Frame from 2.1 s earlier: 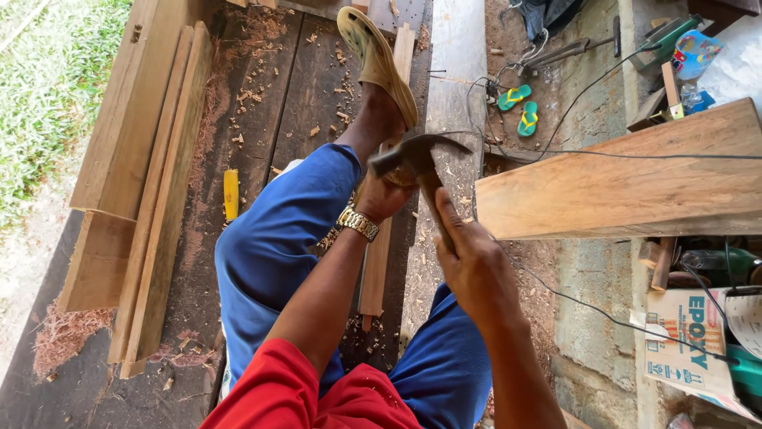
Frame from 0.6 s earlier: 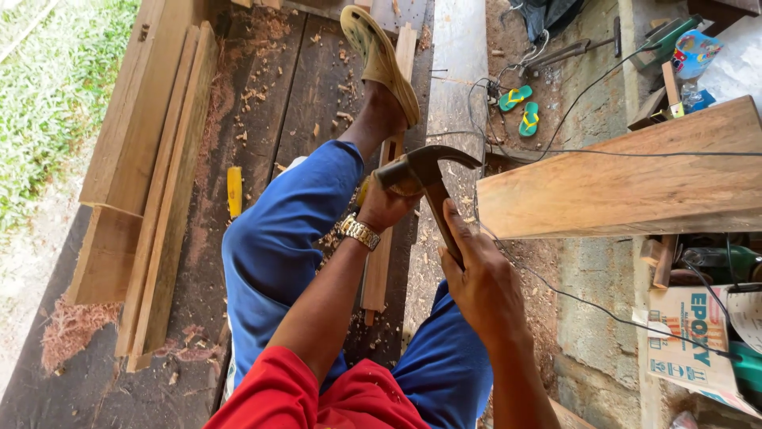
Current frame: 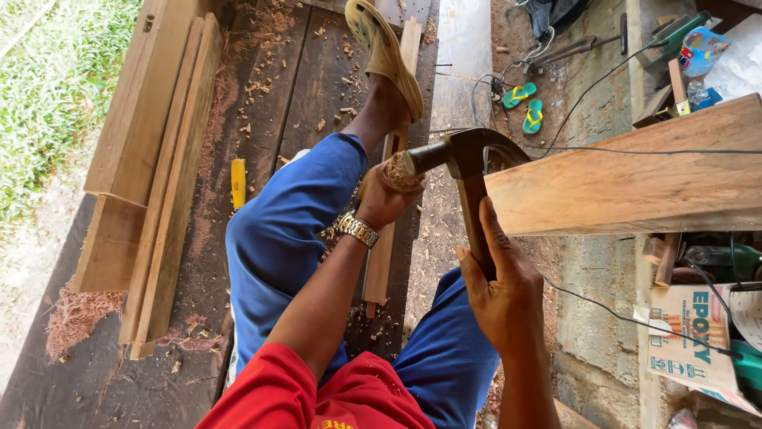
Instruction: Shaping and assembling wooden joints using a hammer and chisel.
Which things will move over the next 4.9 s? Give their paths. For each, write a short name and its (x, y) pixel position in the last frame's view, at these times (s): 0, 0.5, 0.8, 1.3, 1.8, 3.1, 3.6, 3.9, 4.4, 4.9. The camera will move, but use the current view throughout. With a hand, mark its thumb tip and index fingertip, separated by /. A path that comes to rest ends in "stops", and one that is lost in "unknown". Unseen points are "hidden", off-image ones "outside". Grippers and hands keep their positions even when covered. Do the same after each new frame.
claw hammer with wooden handle: (473, 193) (540, 200) (436, 204) (455, 197) (479, 198) (457, 205) (447, 216) (437, 219) (456, 216) (510, 253)
chisel with worn wooden handle: (399, 176) (401, 181) (402, 190) (395, 177) (396, 190) (398, 198) (397, 203) (395, 197) (392, 202) (397, 205)
left hand: (427, 183)/(419, 172) (425, 190)/(419, 177) (425, 194)/(419, 171) (421, 191)/(413, 175) (422, 198)/(416, 184) (423, 205)/(418, 189) (425, 214)/(419, 195) (421, 209)/(416, 191) (420, 211)/(413, 192) (421, 217)/(415, 203)
right hand: (459, 250)/(487, 199) (490, 254)/(550, 215) (436, 261)/(448, 211) (450, 262)/(469, 210) (464, 262)/(495, 211) (451, 270)/(475, 219) (452, 266)/(484, 231) (438, 279)/(454, 230) (450, 279)/(474, 232) (480, 284)/(537, 268)

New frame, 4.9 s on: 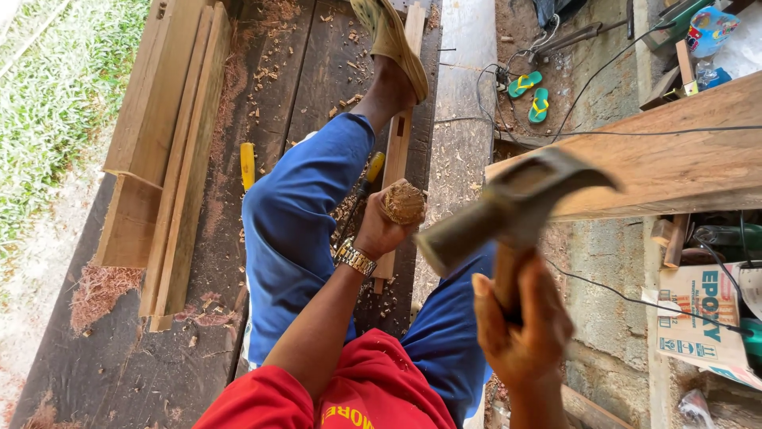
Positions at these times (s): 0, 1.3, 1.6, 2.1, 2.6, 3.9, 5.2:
claw hammer with wooden handle: (516, 244) (518, 247) (436, 235) (452, 229) (457, 228) (447, 234) (440, 240)
chisel with worn wooden handle: (402, 204) (399, 212) (400, 212) (411, 211) (405, 205) (411, 221) (407, 226)
left hand: (427, 215)/(421, 202) (431, 231)/(421, 214) (427, 229)/(421, 212) (433, 226)/(433, 202) (428, 222)/(424, 205) (432, 234)/(430, 216) (426, 242)/(425, 224)
right hand: (486, 276)/(542, 258) (482, 283)/(528, 246) (442, 293)/(451, 244) (454, 287)/(466, 238) (458, 288)/(476, 240) (451, 292)/(465, 242) (447, 298)/(455, 249)

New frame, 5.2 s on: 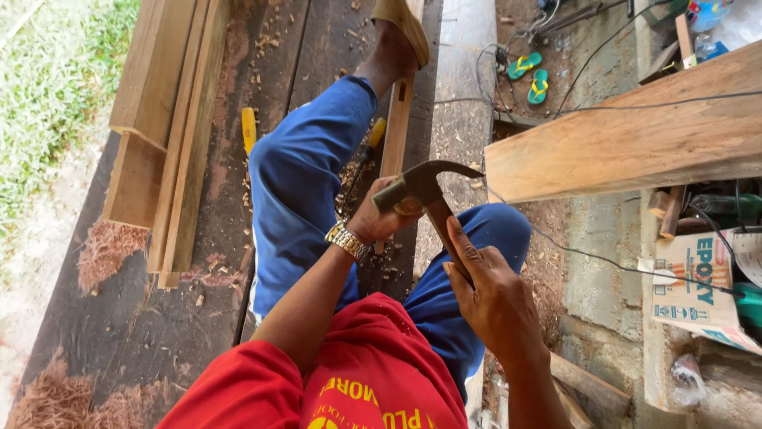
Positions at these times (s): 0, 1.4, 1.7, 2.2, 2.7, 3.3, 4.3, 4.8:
claw hammer with wooden handle: (438, 212) (505, 219) (430, 215) (467, 234) (427, 233) (514, 242) (548, 246) (540, 244)
chisel with worn wooden handle: (406, 201) (394, 200) (399, 208) (395, 196) (402, 230) (481, 264) (470, 52) (469, 54)
left hand: (425, 217)/(425, 199) (422, 223)/(424, 195) (420, 221)/(419, 198) (412, 226)/(412, 195) (423, 236)/(422, 222) (480, 295)/(476, 249) (480, 76)/(478, 57) (479, 80)/(475, 61)
right hand: (446, 271)/(454, 221) (475, 264)/(517, 221) (439, 276)/(448, 221) (457, 276)/(484, 238) (438, 281)/(445, 235) (470, 289)/(483, 268) (512, 271)/(534, 258) (507, 270)/(528, 257)

